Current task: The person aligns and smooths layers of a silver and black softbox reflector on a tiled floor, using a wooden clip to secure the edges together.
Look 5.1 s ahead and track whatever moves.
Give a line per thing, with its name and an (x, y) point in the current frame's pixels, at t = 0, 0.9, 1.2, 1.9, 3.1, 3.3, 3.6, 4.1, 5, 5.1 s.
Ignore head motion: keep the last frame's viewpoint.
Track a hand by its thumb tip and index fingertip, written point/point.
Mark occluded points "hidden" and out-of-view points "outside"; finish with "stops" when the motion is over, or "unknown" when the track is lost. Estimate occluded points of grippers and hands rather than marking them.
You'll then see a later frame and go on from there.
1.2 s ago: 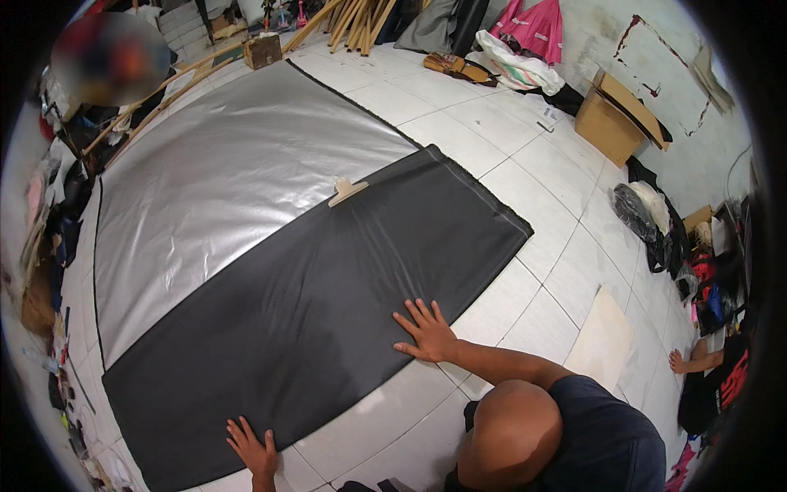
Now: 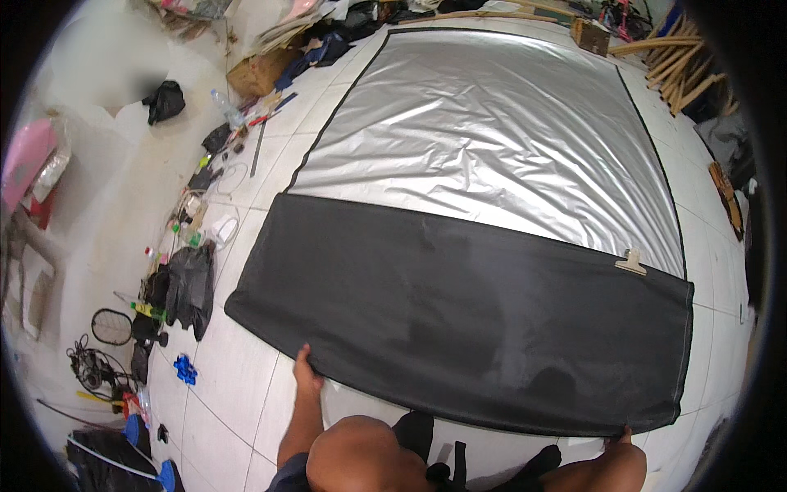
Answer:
black and silver reflector fabric: (465, 252) (557, 275) (557, 275) (557, 275) (604, 313) (611, 309) (618, 314) (619, 318) (612, 320) (582, 315)
large beige clip: (631, 263) (631, 263) (631, 263) (630, 280) (564, 490) stops
left hand: (312, 344)/(317, 339) (370, 378)/(353, 354) (366, 378)/(348, 350) (479, 386)/(487, 344) (652, 284)/(650, 268) (666, 288)/(659, 275) (681, 287)/(674, 283) (679, 283)/(671, 281) (671, 315)/(674, 308) (639, 328)/(644, 323)
right hand: (632, 423)/(625, 419) (540, 429)/(561, 408) (601, 417)/(620, 410) (605, 248)/(608, 253) (653, 430)/(650, 436) stops

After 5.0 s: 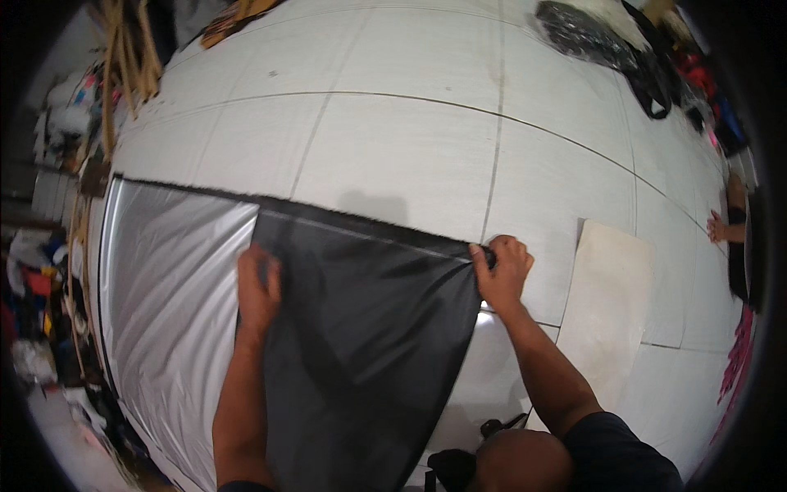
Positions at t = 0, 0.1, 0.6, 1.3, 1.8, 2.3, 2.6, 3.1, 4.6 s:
black and silver reflector fabric: (283, 363) (277, 404) (251, 389) (267, 455) (270, 456) (273, 407) (282, 404) (273, 387) (299, 416)
left hand: (268, 267)/(260, 258) (278, 353)/(272, 344) outside outside outside outside outside outside outside
right hand: (474, 249)/(489, 248) (472, 248)/(490, 245) (481, 249)/(504, 226) (454, 317)/(455, 310) (383, 372)/(394, 357) (445, 398)/(458, 384) (476, 411)/(487, 400) (547, 424)/(553, 422) (513, 399)/(523, 395)

